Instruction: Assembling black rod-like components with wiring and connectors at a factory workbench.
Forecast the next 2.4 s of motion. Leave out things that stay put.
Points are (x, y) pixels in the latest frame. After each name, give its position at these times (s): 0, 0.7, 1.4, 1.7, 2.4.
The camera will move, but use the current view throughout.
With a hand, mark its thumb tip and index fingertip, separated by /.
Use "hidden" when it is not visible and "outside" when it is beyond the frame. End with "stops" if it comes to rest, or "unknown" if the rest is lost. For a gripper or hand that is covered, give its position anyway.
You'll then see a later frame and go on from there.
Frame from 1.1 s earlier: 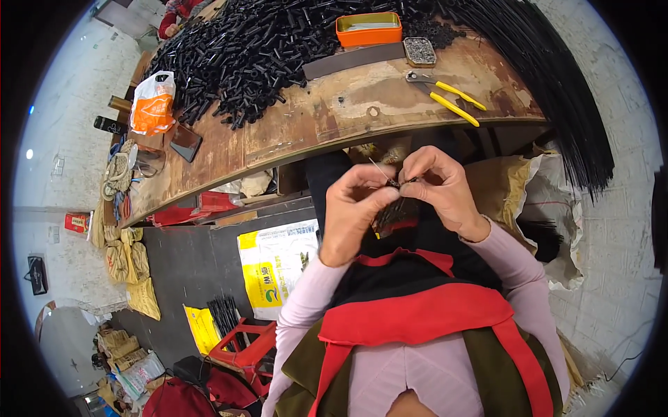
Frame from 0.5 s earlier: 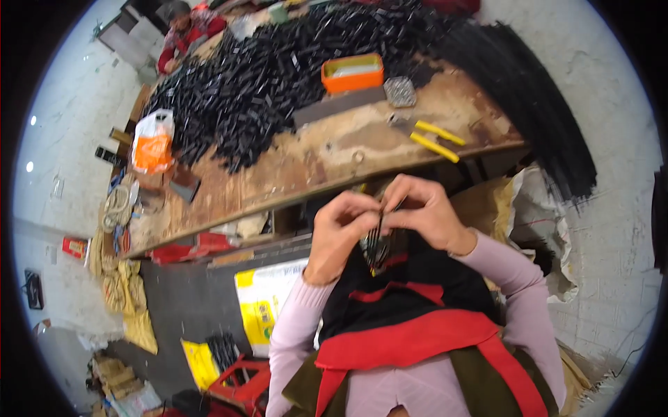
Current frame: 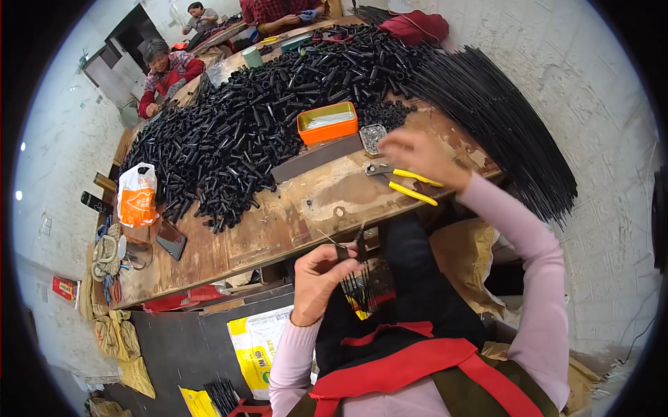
bundle of black ribs threaded on wire: (355, 277) (372, 272) (372, 294) stops
small black plastic ring connector: hidden (371, 203) (381, 249) (383, 256) (390, 255)
left hand: (355, 263)/(352, 259) (381, 255)/(379, 236) (381, 279)/(385, 254) (382, 278)/(386, 261) (392, 277)/(390, 258)
right hand: (389, 159)/(383, 151) (382, 202)/(368, 193) (391, 242)/(380, 239) (394, 252)/(383, 246) (400, 265)/(398, 255)

